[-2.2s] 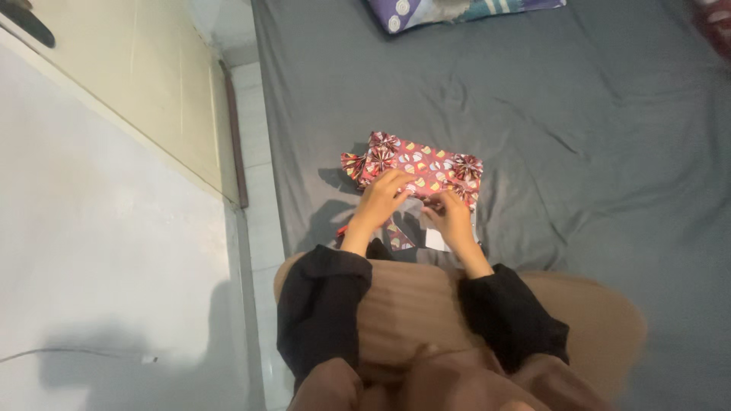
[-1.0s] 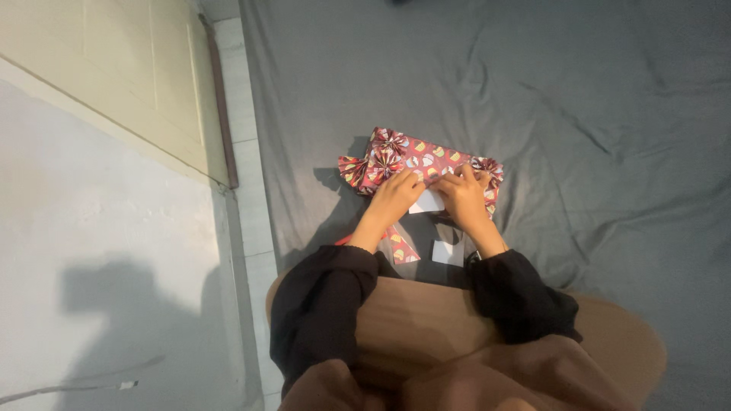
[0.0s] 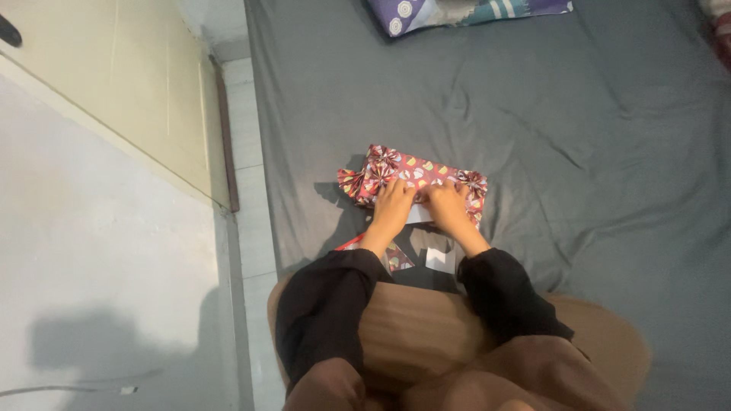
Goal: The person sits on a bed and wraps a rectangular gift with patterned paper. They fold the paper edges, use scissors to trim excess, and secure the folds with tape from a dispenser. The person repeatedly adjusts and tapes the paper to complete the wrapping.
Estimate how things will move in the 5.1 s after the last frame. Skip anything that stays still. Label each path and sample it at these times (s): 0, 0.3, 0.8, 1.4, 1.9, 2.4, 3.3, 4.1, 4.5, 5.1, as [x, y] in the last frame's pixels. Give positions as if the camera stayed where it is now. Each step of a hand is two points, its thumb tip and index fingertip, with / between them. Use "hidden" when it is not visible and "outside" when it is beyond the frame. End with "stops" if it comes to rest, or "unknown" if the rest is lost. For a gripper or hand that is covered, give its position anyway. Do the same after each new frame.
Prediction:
left hand: [408, 199]/[411, 193] [406, 197]/[411, 192] [404, 210]/[409, 205] [400, 204]/[411, 198] [407, 205]/[412, 202] [406, 205]/[410, 204] [409, 202]/[410, 199] [408, 198]/[407, 199] [404, 202]/[406, 201] [403, 210]/[405, 207]
right hand: [426, 199]/[423, 194] [437, 197]/[439, 195] [427, 208]/[426, 208] [427, 206]/[426, 204] [422, 208]/[422, 204] [429, 207]/[425, 204] [431, 206]/[431, 203] [427, 203]/[427, 199] [432, 208]/[428, 196] [434, 219]/[425, 206]

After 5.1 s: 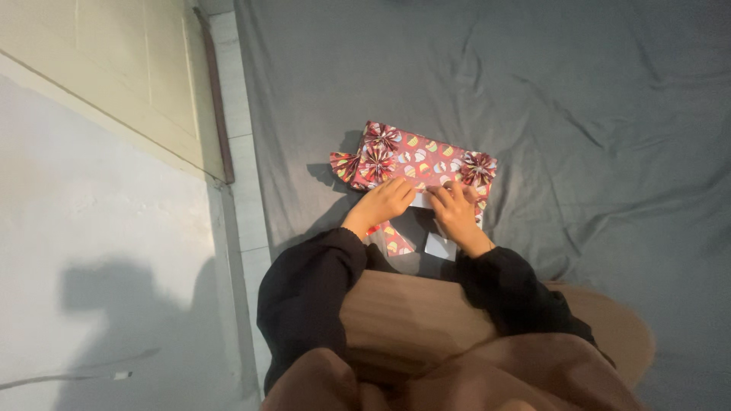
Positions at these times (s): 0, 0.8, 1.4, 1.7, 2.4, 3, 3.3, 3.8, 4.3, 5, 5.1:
right hand: [435, 207]/[426, 193] [424, 192]/[425, 188] [431, 198]/[429, 192] [435, 201]/[427, 196] [423, 210]/[425, 200] [433, 196]/[433, 194] [435, 197]/[434, 191] [428, 198]/[430, 192] stops

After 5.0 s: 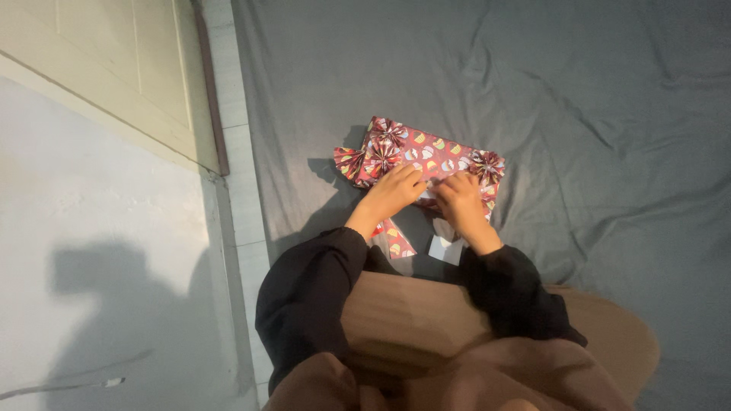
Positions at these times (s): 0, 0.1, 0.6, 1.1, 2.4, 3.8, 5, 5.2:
right hand: [435, 195]/[433, 189] [435, 198]/[432, 189] [430, 202]/[428, 192] [438, 194]/[440, 188] [437, 196]/[434, 190] [437, 192]/[439, 188] [440, 210]/[432, 194] [436, 213]/[433, 195]

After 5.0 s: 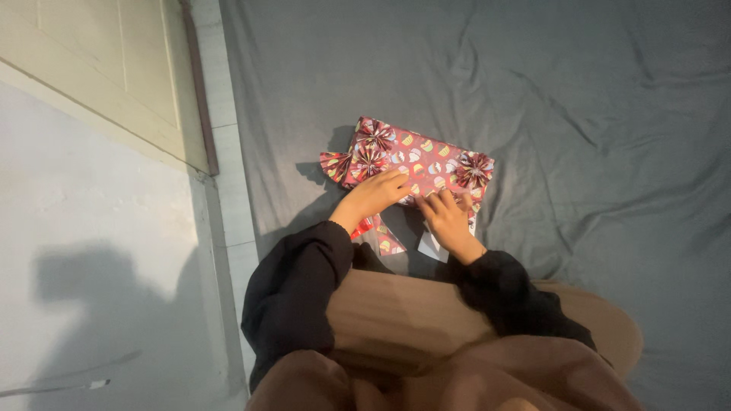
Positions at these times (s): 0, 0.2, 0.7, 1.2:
small piece of patterned wrapping paper: [413, 194] [413, 197] [425, 194] [437, 196]
left hand: [398, 195]/[405, 189] [395, 197]/[399, 193] [414, 201]/[413, 198] [427, 203]/[427, 202]
right hand: [427, 210]/[419, 195] [423, 213]/[419, 195] [422, 205]/[425, 202] [438, 205]/[438, 186]

